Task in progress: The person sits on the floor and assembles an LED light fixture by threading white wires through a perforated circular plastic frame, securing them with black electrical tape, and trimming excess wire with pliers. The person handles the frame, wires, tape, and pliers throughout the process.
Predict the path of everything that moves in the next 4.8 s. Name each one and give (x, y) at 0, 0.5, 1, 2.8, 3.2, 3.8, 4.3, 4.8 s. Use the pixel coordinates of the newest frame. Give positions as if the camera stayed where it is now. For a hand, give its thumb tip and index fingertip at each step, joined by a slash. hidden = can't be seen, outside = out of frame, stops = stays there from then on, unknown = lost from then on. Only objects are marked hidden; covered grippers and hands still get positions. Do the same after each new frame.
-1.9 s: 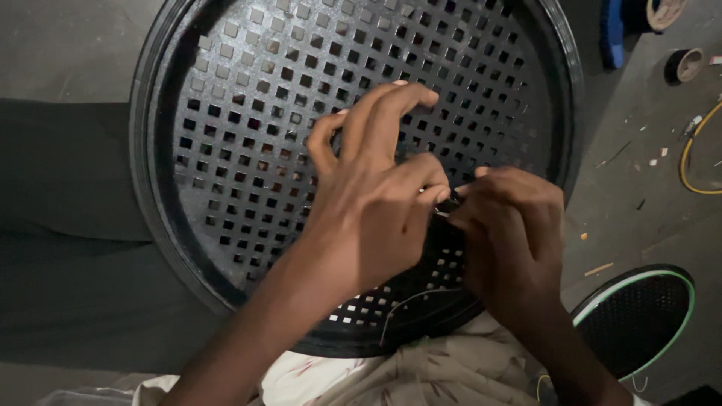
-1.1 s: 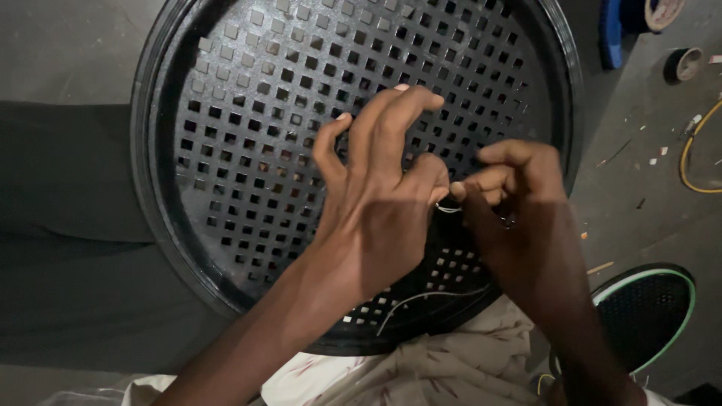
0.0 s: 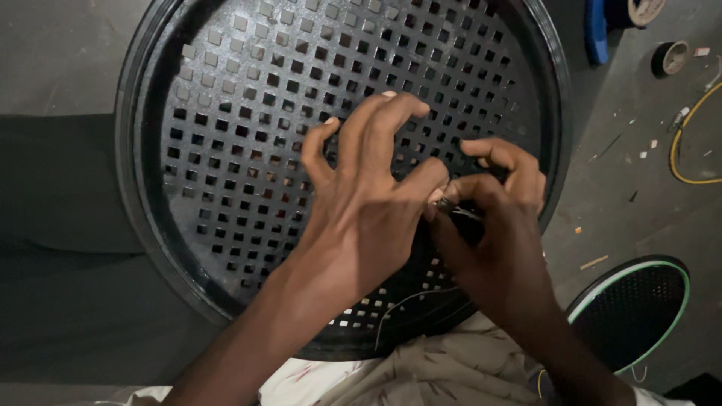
twisted white wires: (455, 209) (445, 211) (457, 210) hidden hidden (446, 205) (432, 197) (446, 204)
right hand: (433, 219)/(449, 198) (449, 210)/(457, 205) (445, 218)/(468, 190) unknown

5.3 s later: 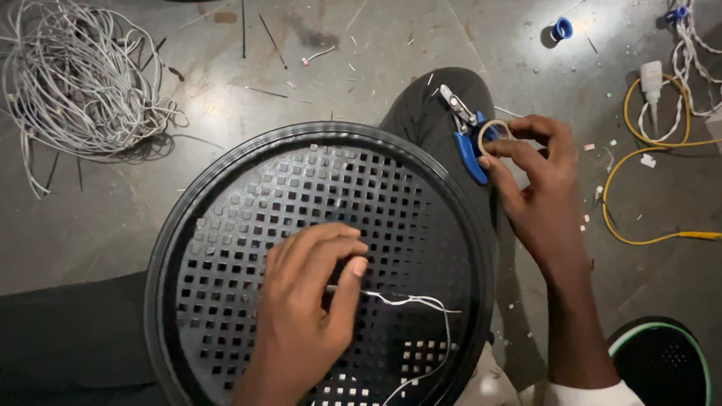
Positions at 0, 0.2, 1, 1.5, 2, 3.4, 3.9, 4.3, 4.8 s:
black electrical tape roll: (495, 139) (490, 152) (410, 241) (379, 217) (394, 237) (441, 301) (492, 116) (485, 125) (485, 125)
twisted white wires: (404, 300) (409, 302) (409, 302) (409, 302) (409, 302) hidden (420, 295) (414, 292) (403, 288)
strip of black tape: hidden hidden hidden hidden hidden hidden hidden (409, 277) (429, 264)
left hand: (358, 264)/(355, 249) (378, 257)/(367, 216) (374, 227)/(371, 211) (387, 248)/(376, 223) (422, 270)/(398, 244) (449, 343)/(413, 290) (374, 315)/(388, 295) (377, 295)/(379, 281) (389, 302)/(379, 301)
right hand: (487, 162)/(493, 147) (497, 179)/(504, 172) (451, 253)/(447, 247) (416, 251)/(423, 200) (435, 214)/(429, 213) (514, 273)/(528, 225) (502, 142)/(518, 128) (415, 309)/(432, 269) (423, 295)/(450, 256)

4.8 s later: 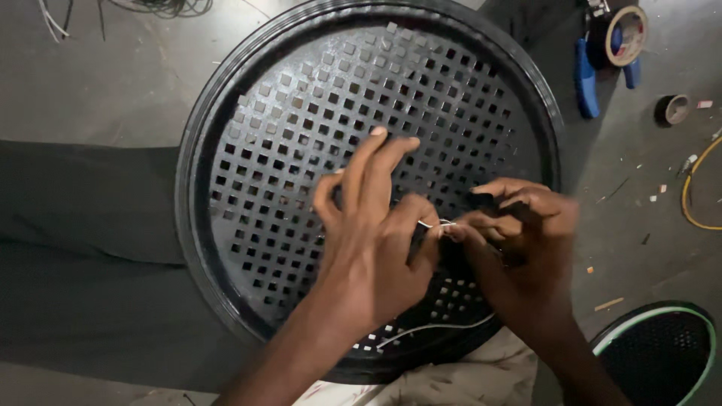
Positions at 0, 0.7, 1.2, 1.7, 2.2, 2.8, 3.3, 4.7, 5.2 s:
twisted white wires: (447, 223) (461, 232) (462, 243) (456, 242) (474, 235) (463, 230) (456, 227) (457, 226) (463, 227)
strip of black tape: (483, 203) (477, 211) (474, 222) (488, 228) (470, 220) (482, 218) (475, 200) (457, 221) (465, 217)
left hand: (430, 235)/(420, 232) (419, 236)/(417, 236) (419, 252)/(422, 242) (419, 226)/(425, 241) (411, 220)/(422, 232) (428, 216)/(429, 228) (422, 213)/(429, 228) (428, 217)/(425, 220) (429, 220)/(427, 223)
right hand: (465, 235)/(514, 199) (497, 225)/(514, 209) (499, 249)/(518, 227) (483, 252)/(503, 217) (461, 243)/(485, 211) (469, 245)/(490, 205) (460, 233)/(484, 170) (463, 245)/(462, 214) (462, 237)/(470, 212)

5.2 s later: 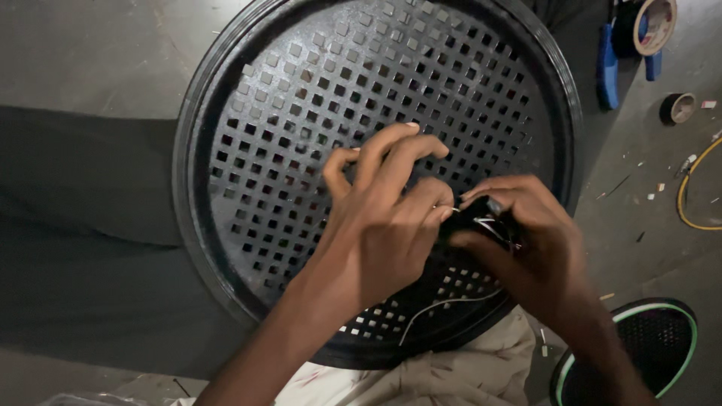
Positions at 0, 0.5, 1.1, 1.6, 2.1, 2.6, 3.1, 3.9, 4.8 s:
twisted white wires: (472, 218) (459, 213) (466, 216) (456, 210) (454, 207) (455, 209) (456, 226) (464, 226) (454, 214)
strip of black tape: (474, 208) (472, 210) (466, 201) (460, 206) (462, 212) (463, 218) (464, 224) (473, 227) hidden
left hand: (439, 208)/(436, 212) (438, 208)/(436, 220) (437, 208)/(432, 216) (432, 205)/(432, 211) (453, 232)/(445, 207) (458, 251)/(435, 234) (447, 247)/(433, 246) (454, 227)/(460, 219) (449, 197)/(446, 199)
right hand: (470, 228)/(480, 203) (479, 220)/(476, 203) (474, 216)/(499, 191) (462, 219)/(465, 206) (469, 215)/(456, 215) (469, 217)/(467, 209) (469, 240)/(475, 207) (464, 241)/(477, 220) (461, 233)/(466, 214)

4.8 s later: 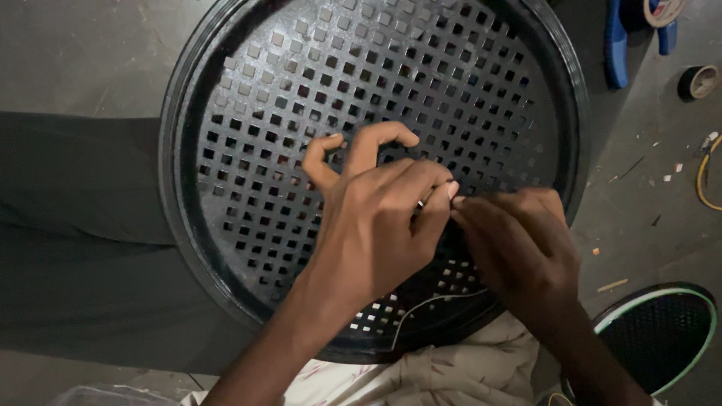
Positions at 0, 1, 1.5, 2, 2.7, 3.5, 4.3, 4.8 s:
left hand: (447, 187)/(444, 189) (426, 215)/(460, 193) (451, 229)/(461, 220) (437, 198)/(445, 191) (425, 206)/(430, 146) (430, 198)/(442, 167) (442, 218)/(453, 212) (441, 192)/(434, 194)
right hand: (463, 223)/(467, 204) (470, 207)/(461, 214) (472, 213)/(466, 206) (469, 214)/(461, 207) (463, 218)/(481, 194) (461, 216)/(461, 196) (465, 208)/(460, 206) (467, 208)/(460, 200)

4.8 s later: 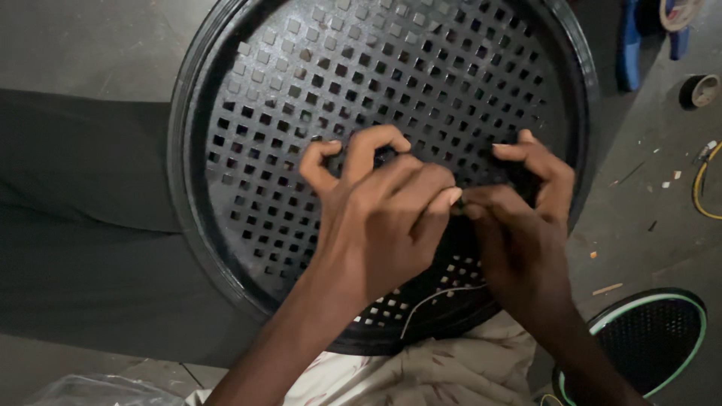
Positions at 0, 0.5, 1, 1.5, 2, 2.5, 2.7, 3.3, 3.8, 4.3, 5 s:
strip of black tape: (460, 204) (457, 188) (452, 198) (453, 197) (452, 202) (450, 207) (456, 201) (455, 194) (452, 199) stops
left hand: (448, 189)/(442, 191) (458, 184)/(445, 173) (432, 207)/(446, 160) (430, 202)/(455, 177) (441, 214)/(456, 201) (443, 181)/(445, 186) (450, 178)/(449, 182) (432, 215)/(450, 177) (441, 178)/(447, 164) (436, 201)/(446, 191) (443, 197)/(447, 193)
right hand: (472, 207)/(466, 198) (463, 213)/(480, 188) (466, 224)/(461, 204) (463, 214)/(462, 205) (463, 212)/(454, 203) (461, 216)/(457, 202) (458, 220)/(463, 199) (465, 216)/(494, 187) (472, 220)/(462, 207) (462, 208)/(467, 190) (460, 222)/(465, 199)

